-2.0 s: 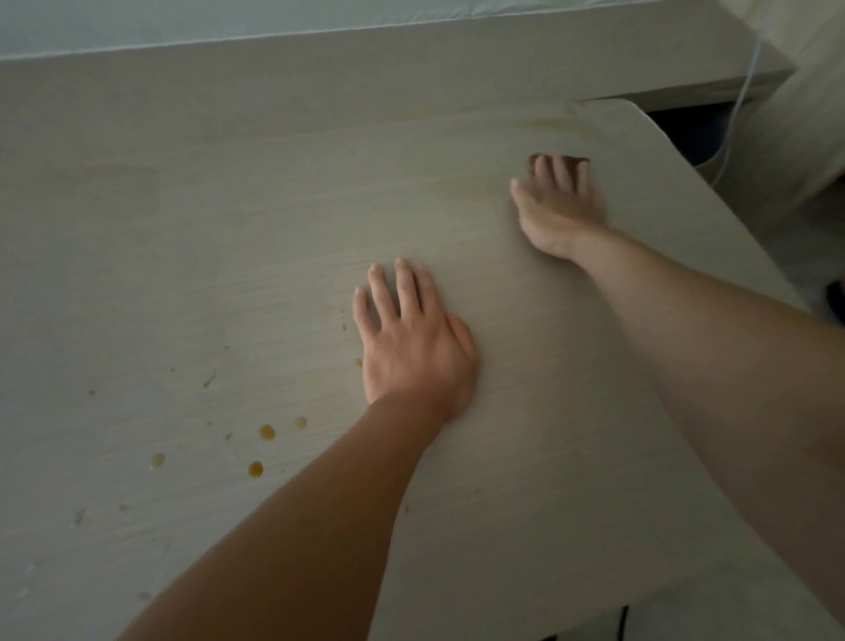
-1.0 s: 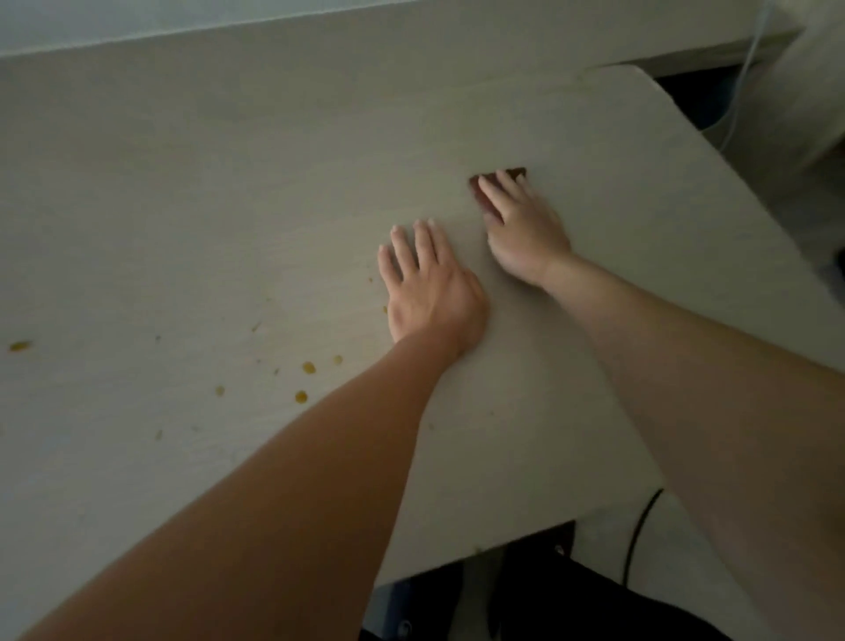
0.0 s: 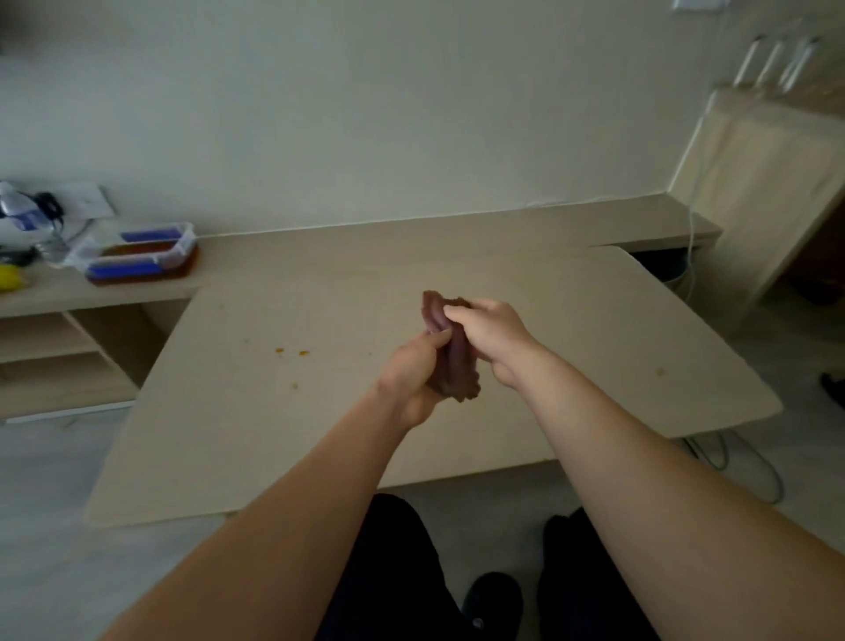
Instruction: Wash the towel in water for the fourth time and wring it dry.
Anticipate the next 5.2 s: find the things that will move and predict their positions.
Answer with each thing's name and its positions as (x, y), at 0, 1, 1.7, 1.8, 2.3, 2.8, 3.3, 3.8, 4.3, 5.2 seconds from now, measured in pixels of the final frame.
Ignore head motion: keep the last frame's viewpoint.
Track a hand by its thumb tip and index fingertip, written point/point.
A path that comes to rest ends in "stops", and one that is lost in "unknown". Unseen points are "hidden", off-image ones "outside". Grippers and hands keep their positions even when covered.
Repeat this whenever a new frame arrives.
purple and grey towel: (452, 349) (331, 352) (235, 365) (215, 350) (166, 312) (164, 264) (143, 250) (155, 268) (154, 268) (129, 247)
left hand: (445, 333)/(463, 334) (288, 350)/(307, 342) (188, 353)/(200, 356) (166, 341)/(173, 342) (126, 294)/(140, 300) (127, 255)/(138, 264) (120, 247)/(130, 245) (140, 259)/(136, 262) (134, 264)/(134, 260) (126, 235)/(144, 237)
right hand: (445, 309)/(442, 313) (344, 300)/(340, 309) (273, 349)/(283, 350) (257, 333)/(274, 334) (205, 302)/(197, 310) (198, 244)/(203, 250) (158, 235)/(166, 236) (170, 263)/(175, 265) (171, 261)/(180, 262) (136, 226)/(130, 236)

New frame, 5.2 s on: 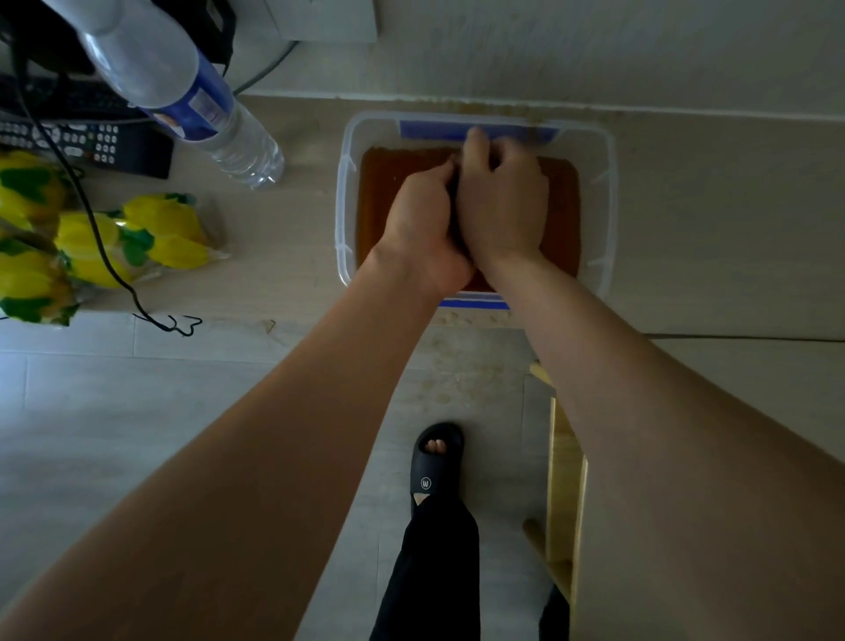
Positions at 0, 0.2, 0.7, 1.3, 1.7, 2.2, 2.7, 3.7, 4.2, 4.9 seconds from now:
purple and grey towel: (456, 211) (465, 217) (468, 214) (475, 228) (461, 196) (455, 217) (474, 211) (474, 202) (488, 170) (479, 215)
left hand: (451, 175)/(479, 165) (461, 190)/(493, 179) (427, 173)/(438, 177) (439, 191)/(441, 202) (460, 180)/(478, 174) (450, 195)/(484, 182) (455, 174)/(450, 188) (439, 209)/(442, 163) (452, 171)/(463, 173) (490, 191)/(515, 206)
right hand: (472, 134)/(459, 176) (499, 144)/(481, 183) (541, 162)/(524, 193) (504, 195)/(515, 188) (497, 144)/(468, 179) (481, 156)/(466, 189) (522, 147)/(505, 186) (504, 218)/(503, 176) (534, 141)/(535, 143) (487, 227)/(472, 125)

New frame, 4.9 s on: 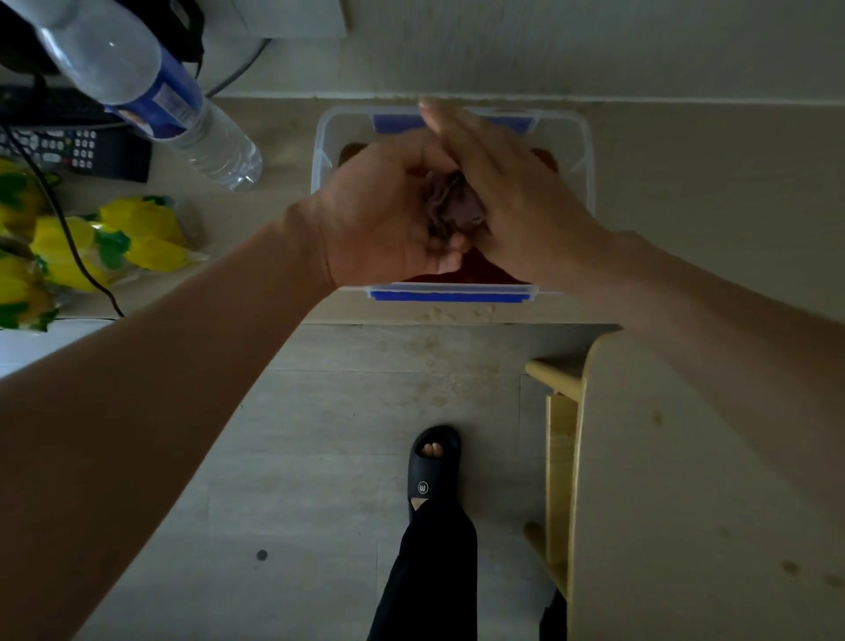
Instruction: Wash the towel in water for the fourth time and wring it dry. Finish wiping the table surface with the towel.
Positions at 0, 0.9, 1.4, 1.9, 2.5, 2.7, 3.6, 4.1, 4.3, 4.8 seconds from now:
purple and grey towel: (453, 205) (447, 140) (456, 187) (464, 185) (477, 193) (536, 229) (779, 551) (793, 577) (765, 567) (780, 593)
left hand: (460, 178)/(488, 194) (436, 168)/(434, 183) (499, 209)/(469, 222) (436, 179)/(425, 173) (486, 216)/(461, 228) (541, 251)/(548, 251) (749, 555)/(767, 551) (725, 551)/(756, 565) (704, 540)/(723, 528) (775, 568)/(785, 536)
right hand: (464, 218)/(442, 114) (484, 191)/(478, 98) (456, 192)/(471, 166) (469, 218)/(489, 224) (536, 200)/(510, 208) (554, 227)/(522, 236) (829, 524)/(788, 512) (826, 576)/(817, 570) (831, 572)/(812, 577) (843, 579)/(809, 548)

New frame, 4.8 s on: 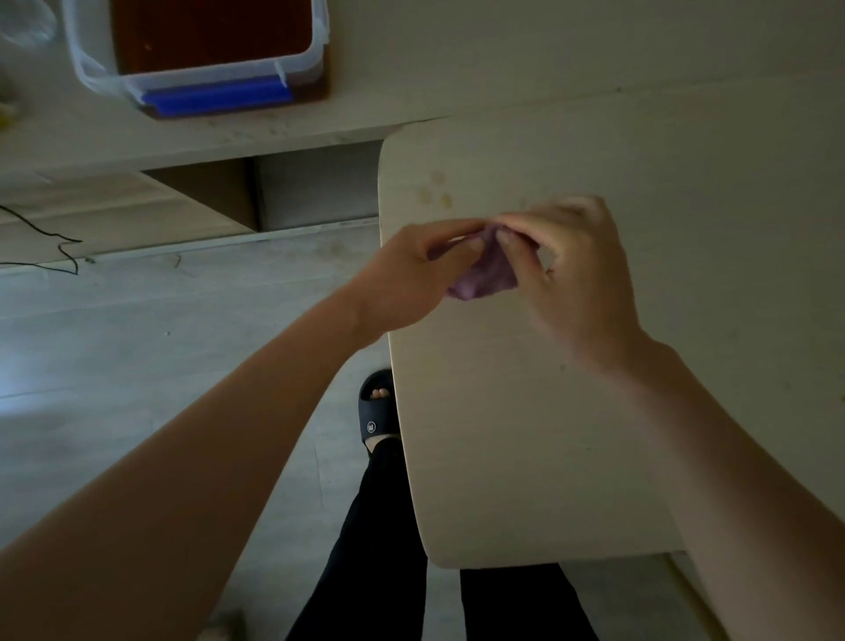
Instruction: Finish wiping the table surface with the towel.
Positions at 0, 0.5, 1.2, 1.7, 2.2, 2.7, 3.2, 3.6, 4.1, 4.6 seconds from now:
purple and grey towel: (486, 267) (496, 261) (510, 227) (495, 180) (482, 218) (486, 215) (476, 228) (498, 205) (428, 234) (452, 279)
left hand: (474, 243)/(494, 226) (484, 247)/(488, 228) (474, 179)/(487, 175) (453, 202)/(461, 191) (434, 210)/(437, 205) (444, 272)/(455, 225) (378, 249)/(389, 255) (384, 249)/(400, 255) (386, 259)/(399, 265) (406, 251)/(426, 238)
right hand: (512, 228)/(495, 218) (512, 232)/(508, 235) (559, 174)/(546, 201) (550, 215)/(542, 213) (530, 195)/(521, 192) (504, 264)/(511, 214) (470, 242)/(451, 211) (477, 225)/(494, 174) (406, 259)/(405, 211) (495, 275)/(513, 249)

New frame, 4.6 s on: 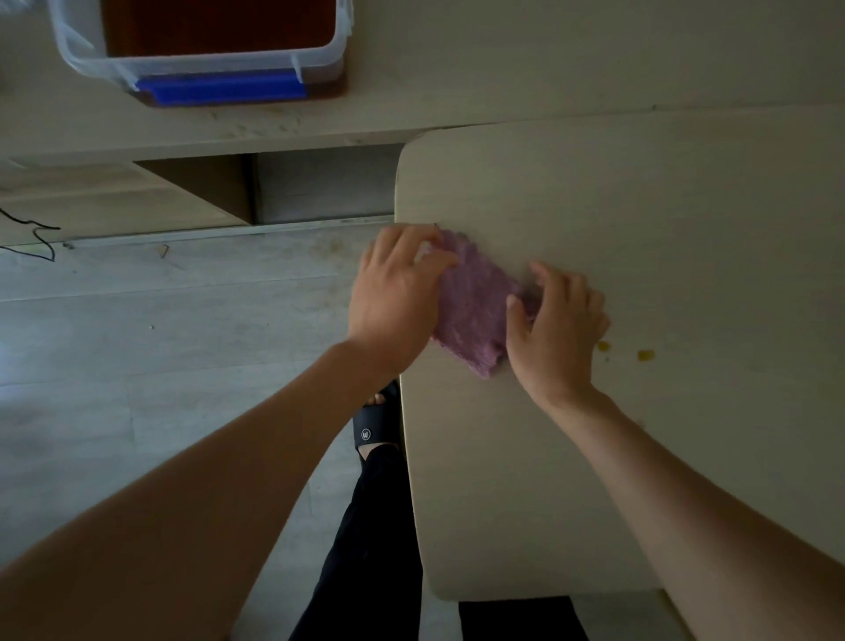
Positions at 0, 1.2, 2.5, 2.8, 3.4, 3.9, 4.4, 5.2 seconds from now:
purple and grey towel: (471, 303) (460, 310) (514, 262) (518, 280) (513, 221) (500, 156) (498, 263) (513, 173)
left hand: (426, 272)/(447, 258) (397, 317)/(402, 302) (445, 262)/(433, 233) (449, 262)/(434, 283) (450, 230)/(462, 191) (481, 202)/(483, 155) (477, 320)/(477, 274) (497, 216)/(497, 167)
right hand: (516, 299)/(535, 272) (469, 268)/(488, 274) (601, 244)/(604, 265) (607, 241)/(609, 260) (573, 218)/(577, 194) (497, 202)/(515, 151) (499, 309)/(527, 259) (513, 209)/(542, 162)

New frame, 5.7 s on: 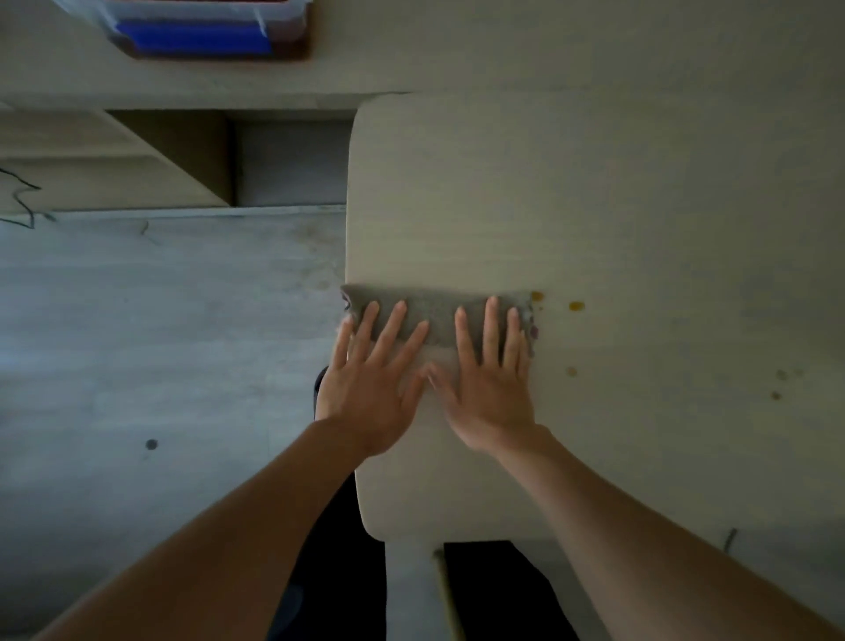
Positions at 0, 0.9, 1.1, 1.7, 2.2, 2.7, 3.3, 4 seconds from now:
purple and grey towel: (440, 317) (446, 355) (443, 402) (441, 521) (510, 520) (556, 431) (569, 268) (573, 359)
left hand: (423, 368)/(417, 320) (432, 407)/(425, 357) (427, 459)/(420, 405) (419, 586)/(418, 530) (490, 585)/(490, 527) (541, 498)/(538, 437) (555, 326)/(553, 270) (572, 423)/(557, 361)
right hand: (432, 363)/(465, 312) (440, 399)/(472, 340) (437, 443)/(469, 384) (440, 559)/(469, 502) (511, 557)/(542, 504) (554, 464)/(581, 410) (570, 296)/(589, 250) (575, 396)/(590, 345)

